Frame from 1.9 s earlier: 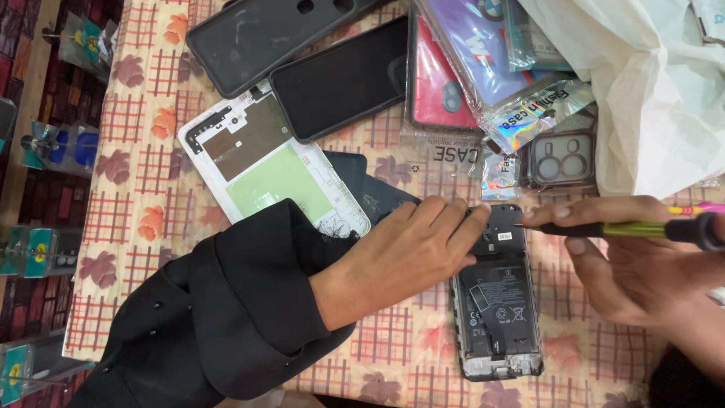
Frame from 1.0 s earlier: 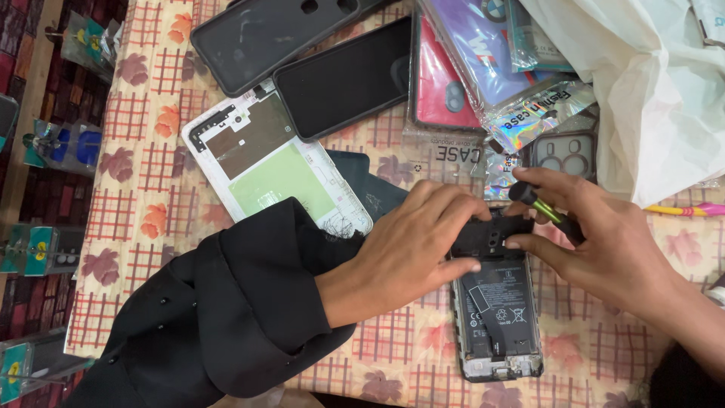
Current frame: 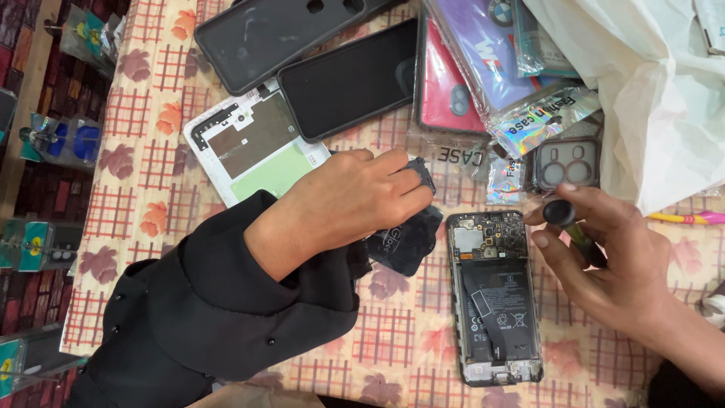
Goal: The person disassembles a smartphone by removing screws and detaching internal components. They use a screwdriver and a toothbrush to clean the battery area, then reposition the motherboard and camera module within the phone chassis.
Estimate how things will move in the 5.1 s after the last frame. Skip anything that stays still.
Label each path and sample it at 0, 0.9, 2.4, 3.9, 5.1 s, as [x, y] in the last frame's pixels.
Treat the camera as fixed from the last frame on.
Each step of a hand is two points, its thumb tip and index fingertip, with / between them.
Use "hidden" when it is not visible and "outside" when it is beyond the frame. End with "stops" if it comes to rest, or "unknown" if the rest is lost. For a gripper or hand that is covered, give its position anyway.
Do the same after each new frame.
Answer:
black and yellow-green screwdriver: [579, 237] [621, 242] [469, 194] [439, 185] [452, 181]
black plastic motherboard cover: [418, 175] [386, 170] [412, 177] [411, 169] [414, 159]
left hand: [399, 199]/[397, 199] [406, 177]/[396, 158] [413, 178]/[407, 155] [413, 169]/[402, 144] [413, 163]/[401, 153]
right hand: [543, 234]/[575, 191] [594, 242]/[688, 213] [462, 211]/[446, 190] [439, 196]/[469, 182] [430, 197]/[494, 183]

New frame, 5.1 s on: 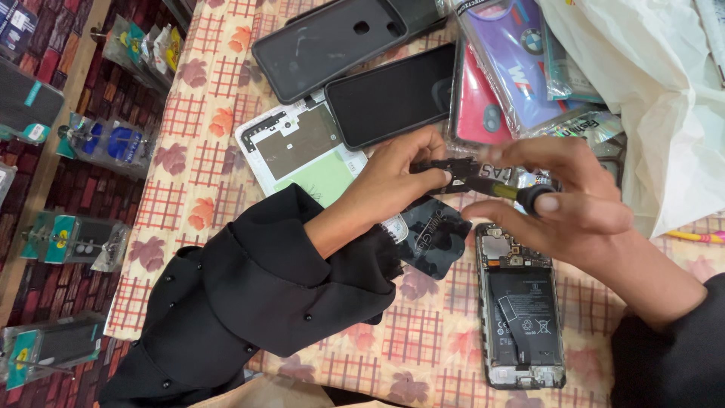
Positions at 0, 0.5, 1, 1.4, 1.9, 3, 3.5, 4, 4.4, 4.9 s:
black and yellow-green screwdriver: [500, 190] [528, 185] [535, 170] [536, 169] [534, 168] [503, 161] [501, 159] [494, 151] [491, 146] [488, 158]
left hand: [446, 177]/[436, 167] [451, 166]/[433, 158] [451, 167]/[434, 161] [452, 173]/[440, 166] [453, 169]/[436, 161] [423, 192]/[429, 192] stops
right hand: [473, 206]/[546, 192] [496, 186]/[589, 188] [498, 179]/[596, 162] [495, 179]/[593, 148] [492, 170]/[563, 145] [475, 171]/[545, 140] [470, 168]/[536, 138] [471, 167]/[526, 127] [466, 162]/[523, 114] [485, 171]/[499, 152]

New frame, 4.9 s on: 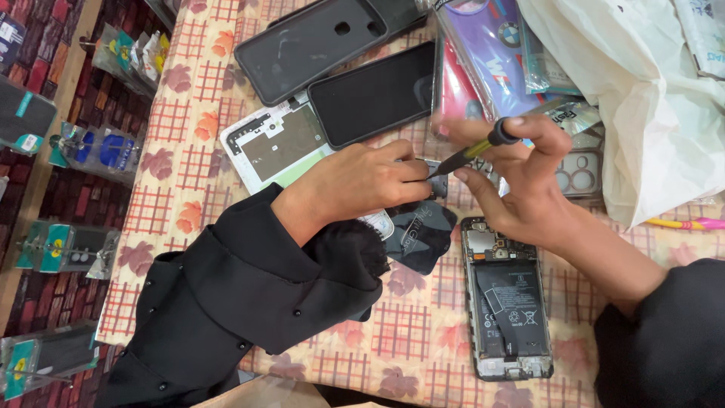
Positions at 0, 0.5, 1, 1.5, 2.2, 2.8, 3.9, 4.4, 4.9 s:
black and yellow-green screwdriver: [471, 152] [475, 156] [476, 163] [483, 161] [488, 159] [487, 157] [481, 158] [479, 160] [480, 153]
right hand: [471, 165]/[480, 146] [450, 169]/[517, 140] [441, 173]/[512, 138] [447, 172]/[523, 147] [449, 168]/[528, 143] [450, 171]/[527, 147] [448, 171]/[522, 145] [442, 170]/[518, 143] [438, 173]/[513, 130]

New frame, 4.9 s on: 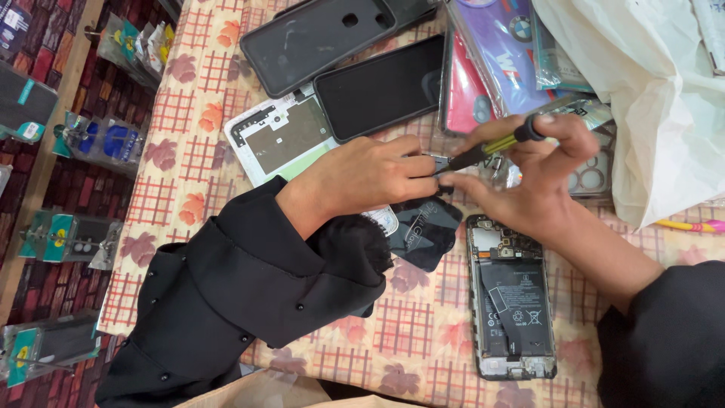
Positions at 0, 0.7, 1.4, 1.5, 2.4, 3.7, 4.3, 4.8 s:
black and yellow-green screwdriver: [488, 148] [491, 150] [534, 157] [528, 163] [508, 171] [499, 171] [492, 163] [522, 143]
black plastic motherboard cover: [441, 171] [441, 174] [437, 154] [437, 152] [434, 155] [428, 156] [430, 162] [430, 168]
left hand: [413, 182]/[423, 184] [407, 180]/[424, 178] [433, 165]/[436, 151] [432, 164]/[434, 151] [431, 167]/[432, 156] [432, 167]/[428, 154] [438, 177]/[427, 145] [426, 175]/[428, 157]
right hand: [444, 169]/[524, 125] [456, 159]/[530, 122] [485, 170]/[563, 143] [489, 171]/[555, 148] [538, 181]/[489, 172] [516, 183]/[475, 174] [472, 169]/[523, 159] [506, 145]/[547, 133]

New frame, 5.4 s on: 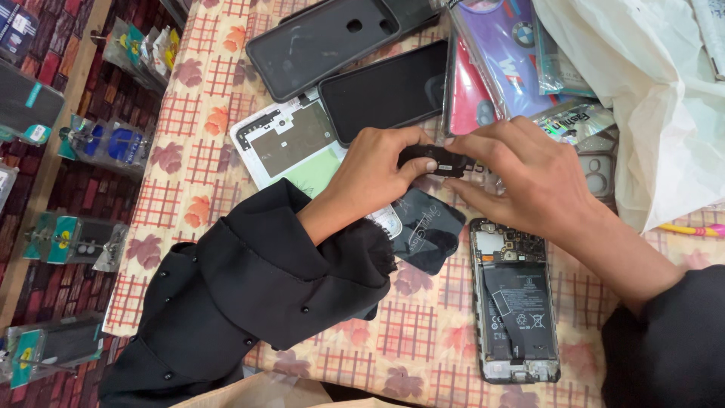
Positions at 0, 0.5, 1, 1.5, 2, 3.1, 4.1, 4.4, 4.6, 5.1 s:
black and yellow-green screwdriver: hidden hidden [478, 208] [469, 210] [526, 137] [617, 229] [520, 344] [524, 339] [566, 274] [552, 283]
black plastic motherboard cover: [434, 161] [434, 162] [440, 156] [444, 155] [442, 157] [449, 191] stops
open smartphone chassis with battery: [514, 300] [514, 300] [514, 300] [514, 300] [514, 300] [529, 303] [519, 295] [518, 297] [524, 299] [521, 302]
left hand: [431, 165]/[427, 153] [435, 162]/[441, 148] [436, 159]/[439, 149] [440, 157]/[441, 151] [416, 164]/[430, 146] [487, 288]/[498, 233] [483, 300]/[498, 233] [486, 301]/[498, 233] [485, 298]/[498, 232] [479, 302]/[503, 239]
right hand: [451, 180]/[458, 142] [460, 164]/[449, 153] [464, 175]/[451, 161] [458, 186]/[464, 180] [533, 159]/[536, 69] [560, 240]/[670, 210] [515, 348]/[521, 299] [514, 339]/[527, 314] [548, 280]/[542, 256] [538, 293]/[523, 251]

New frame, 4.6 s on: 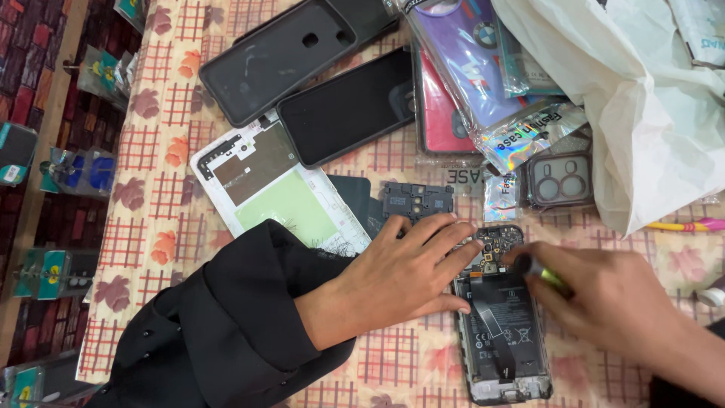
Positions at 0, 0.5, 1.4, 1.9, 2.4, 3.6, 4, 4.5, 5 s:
black and yellow-green screwdriver: [551, 278] [537, 287] [533, 274] [565, 269] [603, 231] [579, 287] [579, 287] hidden hidden
phone motherboard: [494, 248] [494, 248] [488, 256] [478, 242] [461, 220] [356, 147] stops
open smartphone chassis with battery: [500, 314] [497, 317] [496, 325] [496, 325] [497, 333] [488, 332] [497, 323] [491, 314] [492, 305]
yellow and pink toothbrush: [689, 226] [689, 226] [689, 226] [689, 226] [689, 226] [676, 230] [613, 266] [544, 255] [528, 249]
left hand: [465, 312]/[472, 242] [459, 315]/[478, 250] [460, 315]/[463, 236] [457, 312]/[467, 247] [427, 228]/[423, 208] [432, 291]/[440, 250] [455, 291]/[454, 268] [472, 391]/[477, 307] [466, 377]/[466, 306]
right hand: [532, 285]/[526, 261] [523, 299]/[507, 256] [509, 282]/[487, 234] [525, 283]/[555, 269] [581, 245]/[592, 233] [681, 247]/[676, 228] [644, 276]/[621, 254] [556, 275]/[541, 254] [554, 271]/[543, 247]

